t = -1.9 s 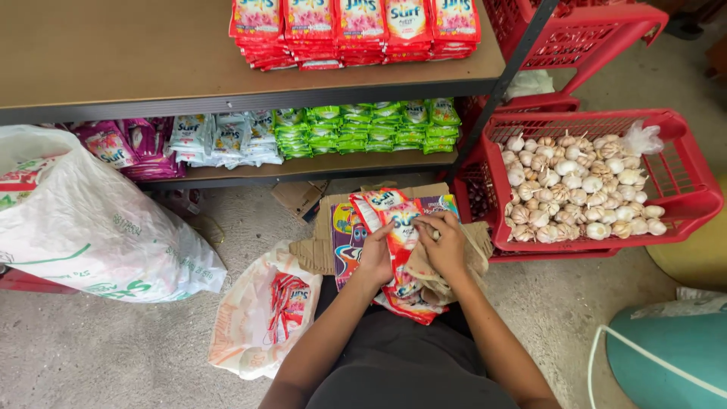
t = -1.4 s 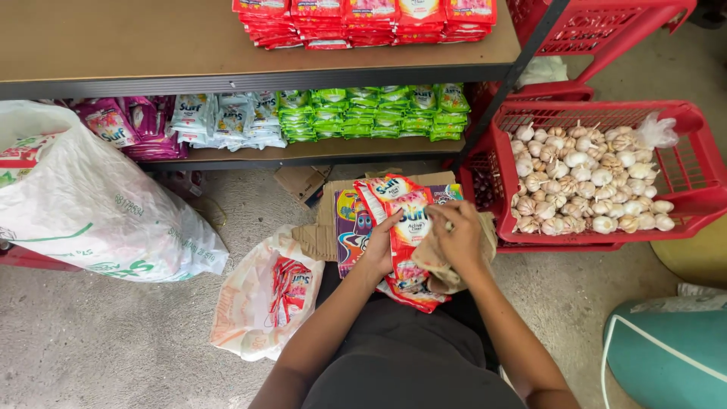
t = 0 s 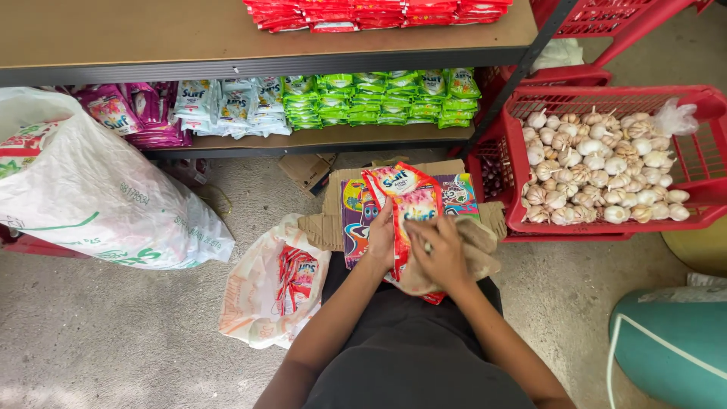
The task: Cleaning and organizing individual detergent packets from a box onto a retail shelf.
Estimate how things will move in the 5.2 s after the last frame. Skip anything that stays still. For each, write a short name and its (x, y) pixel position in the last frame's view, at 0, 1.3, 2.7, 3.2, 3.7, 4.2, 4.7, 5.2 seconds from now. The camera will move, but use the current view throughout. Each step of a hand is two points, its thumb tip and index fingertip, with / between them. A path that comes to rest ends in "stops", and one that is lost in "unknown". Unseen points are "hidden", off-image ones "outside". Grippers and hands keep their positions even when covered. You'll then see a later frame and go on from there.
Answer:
strip of red Surf detergent sachets: (411, 216) (441, 229) (422, 217) (425, 210) (425, 228) (421, 221) (420, 208) (422, 218)
beige wiping cloth: (460, 257) (479, 317) (459, 260) (461, 265) (466, 255) (464, 260) (470, 252) (470, 253)
left hand: (391, 200)/(419, 198) (417, 246)/(438, 197) (407, 201)/(440, 200) (397, 204)/(432, 206) (394, 202)/(428, 198) (395, 210)/(425, 205) (410, 220)/(436, 216) (397, 211)/(430, 210)
right hand: (416, 232)/(412, 219) (469, 282)/(467, 245) (437, 233)/(442, 212) (426, 246)/(422, 226) (472, 229)/(479, 214) (433, 239)/(431, 229) (425, 239)/(421, 222) (429, 258)/(423, 240)

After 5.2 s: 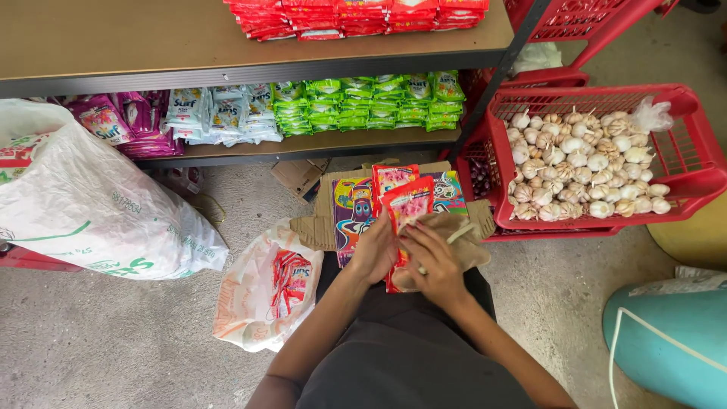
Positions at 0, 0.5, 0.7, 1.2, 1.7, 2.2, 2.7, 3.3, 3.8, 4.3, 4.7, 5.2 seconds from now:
strip of red Surf detergent sachets: (407, 214) (397, 225) (394, 213) (384, 203) (379, 199) (392, 222) (400, 227) (408, 226) (394, 198) (394, 197) (391, 200) (393, 203)
beige wiping cloth: (454, 245) (474, 235) (438, 241) (444, 237) (447, 228) (441, 226) (431, 278) (442, 279) (440, 242) (437, 248) (439, 245) (437, 235)
left hand: (383, 208)/(415, 206) (351, 182)/(399, 175) (368, 184)/(409, 181) (372, 205)/(403, 194) (364, 213)/(396, 198) (348, 208)/(396, 192) (366, 203)/(403, 197) (379, 196)/(410, 191) (389, 207)/(405, 192) (387, 207)/(410, 202) (377, 211)/(405, 203) (378, 212)/(406, 205)
right hand: (415, 252)/(409, 235) (499, 200)/(484, 191) (431, 216)/(427, 203) (403, 208)/(413, 174) (401, 204)/(402, 171) (438, 197)/(432, 174) (418, 251)/(413, 234) (432, 241)/(430, 225) (418, 239)/(429, 221) (401, 248)/(398, 234) (410, 238)/(407, 225) (419, 232)/(411, 215)

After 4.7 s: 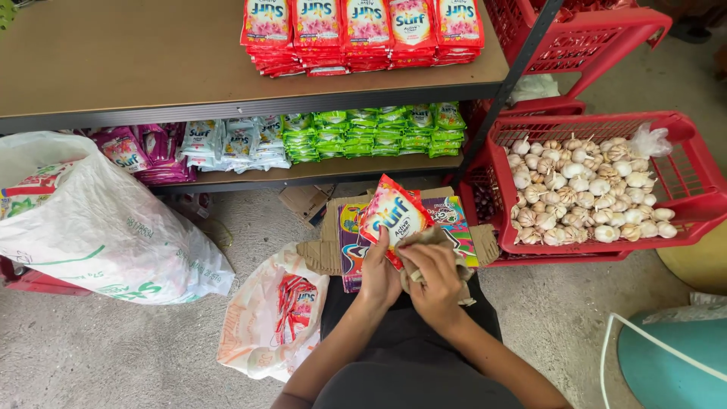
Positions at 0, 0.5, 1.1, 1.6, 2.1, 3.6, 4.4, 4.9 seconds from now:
strip of red Surf detergent sachets: (394, 218) (397, 221) (397, 221) (406, 232) (407, 238) (421, 248) (453, 303) (483, 321)
beige wiping cloth: (441, 261) (439, 252) (439, 257) (455, 271) (445, 304) (461, 310) (530, 333) (565, 341)
left hand: (382, 229)/(408, 221) (382, 229)/(409, 222) (379, 231)/(405, 221) (365, 228)/(399, 209) (355, 188)/(406, 187) (433, 268)/(448, 255) (396, 266)/(413, 211) (402, 249)/(417, 217)
right hand: (413, 254)/(409, 242) (421, 249)/(414, 232) (422, 254)/(413, 233) (470, 237)/(466, 223) (427, 287)/(423, 261) (468, 284)/(469, 242) (586, 391)/(540, 368) (662, 406)/outside

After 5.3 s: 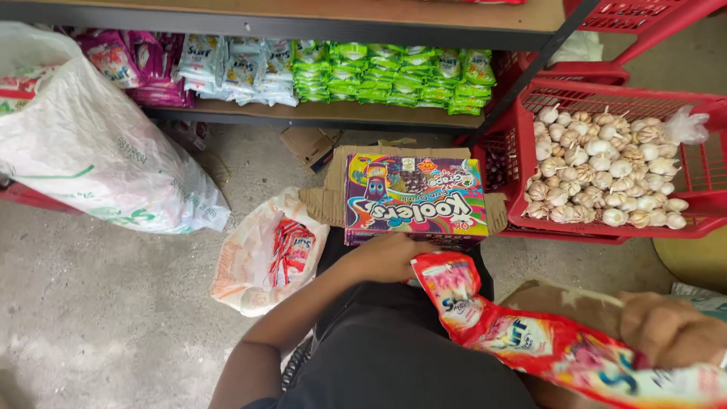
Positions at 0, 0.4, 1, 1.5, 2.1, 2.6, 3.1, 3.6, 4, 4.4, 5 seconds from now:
strip of red Surf detergent sachets: (523, 339) (470, 245) (439, 252) (450, 294) (435, 259) (442, 228) (427, 208) (440, 227) (441, 226) (443, 227) (435, 202)
beige wiping cloth: (562, 309) (496, 285) (485, 219) (484, 242) (477, 224) (489, 230) (478, 250) (481, 275) (484, 272) (532, 235) (482, 248)
left hand: (423, 274)/(435, 254) (449, 283)/(483, 209) (425, 212)/(448, 204) (445, 217)/(471, 195) (442, 231)/(443, 211) (428, 201)/(455, 207) (382, 166)/(433, 164) (407, 194)/(436, 194) (413, 216)/(432, 203) (423, 215)/(441, 195) (402, 197)/(432, 187)
right hand: (698, 383)/(658, 369) (513, 232)/(503, 234) (453, 218)/(455, 190) (456, 257)/(473, 239) (512, 211)/(508, 196) (476, 227)/(486, 211) (488, 222)/(492, 204) (471, 242)/(463, 230) (472, 225)/(463, 218) (558, 219)/(568, 209) (431, 242)/(427, 223)

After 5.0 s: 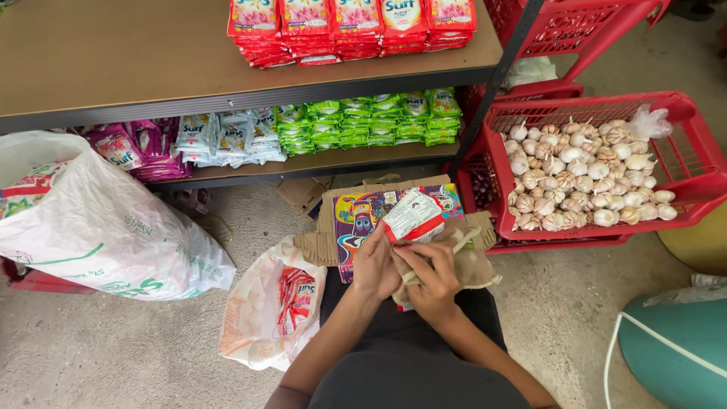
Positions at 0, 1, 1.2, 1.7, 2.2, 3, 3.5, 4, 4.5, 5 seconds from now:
strip of red Surf detergent sachets: (412, 225) (400, 238) (398, 228) (401, 239) (403, 241) (407, 231) (408, 232) (406, 230) (400, 238) (393, 248)
beige wiping cloth: (459, 261) (451, 261) (447, 266) (449, 261) (445, 262) (470, 240) (451, 245) (441, 251) (440, 260) (455, 271)
left hand: (381, 224)/(408, 211) (352, 226)/(402, 213) (351, 226)/(400, 212) (359, 221)/(406, 213) (359, 221)/(406, 212) (369, 197)/(405, 185) (395, 214)/(424, 213) (401, 215)/(428, 222) (388, 218)/(414, 197) (354, 202)/(417, 193)
right hand: (413, 262)/(405, 244) (409, 248)/(413, 231) (397, 261)/(400, 244) (413, 246)/(417, 229) (418, 241)/(422, 225) (487, 208)/(484, 198) (416, 237)/(414, 223) (415, 251)/(404, 228) (437, 250)/(429, 228) (461, 242)/(460, 230)

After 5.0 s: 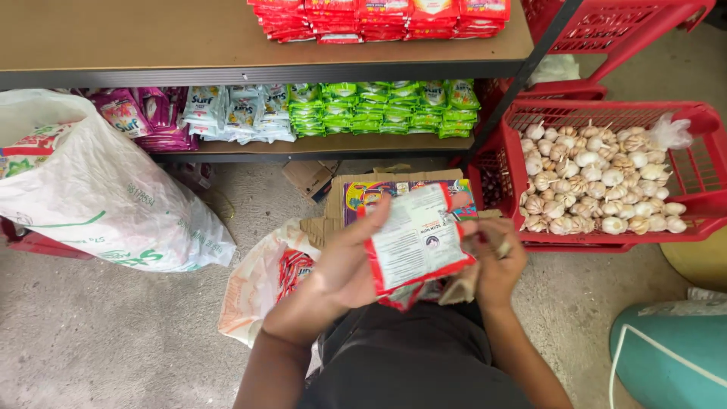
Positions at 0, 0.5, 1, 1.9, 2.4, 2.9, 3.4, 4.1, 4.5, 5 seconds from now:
strip of red Surf detergent sachets: (415, 241) (425, 245) (419, 226) (420, 217) (412, 210) (412, 218) (422, 232) (430, 240) (410, 223) (407, 228)
beige wiping cloth: (468, 268) (465, 267) (435, 284) (447, 272) (451, 267) (449, 269) (446, 270) (483, 254) (455, 253) (458, 249)
left hand: (380, 190)/(443, 185) (385, 203)/(429, 202) (396, 210)/(428, 208) (395, 214)/(429, 220) (396, 216)/(427, 217) (398, 220)/(427, 212) (383, 206)/(441, 182) (412, 231)/(428, 230) (403, 223)/(433, 218) (412, 235)/(434, 226)
right hand: (477, 239)/(477, 227) (458, 242)/(458, 227) (422, 250)/(423, 235) (415, 264)/(414, 237) (411, 259)/(420, 216) (422, 256)/(435, 213) (443, 258)/(454, 230) (500, 217)/(499, 208) (429, 235)/(431, 205) (436, 228)/(432, 200)

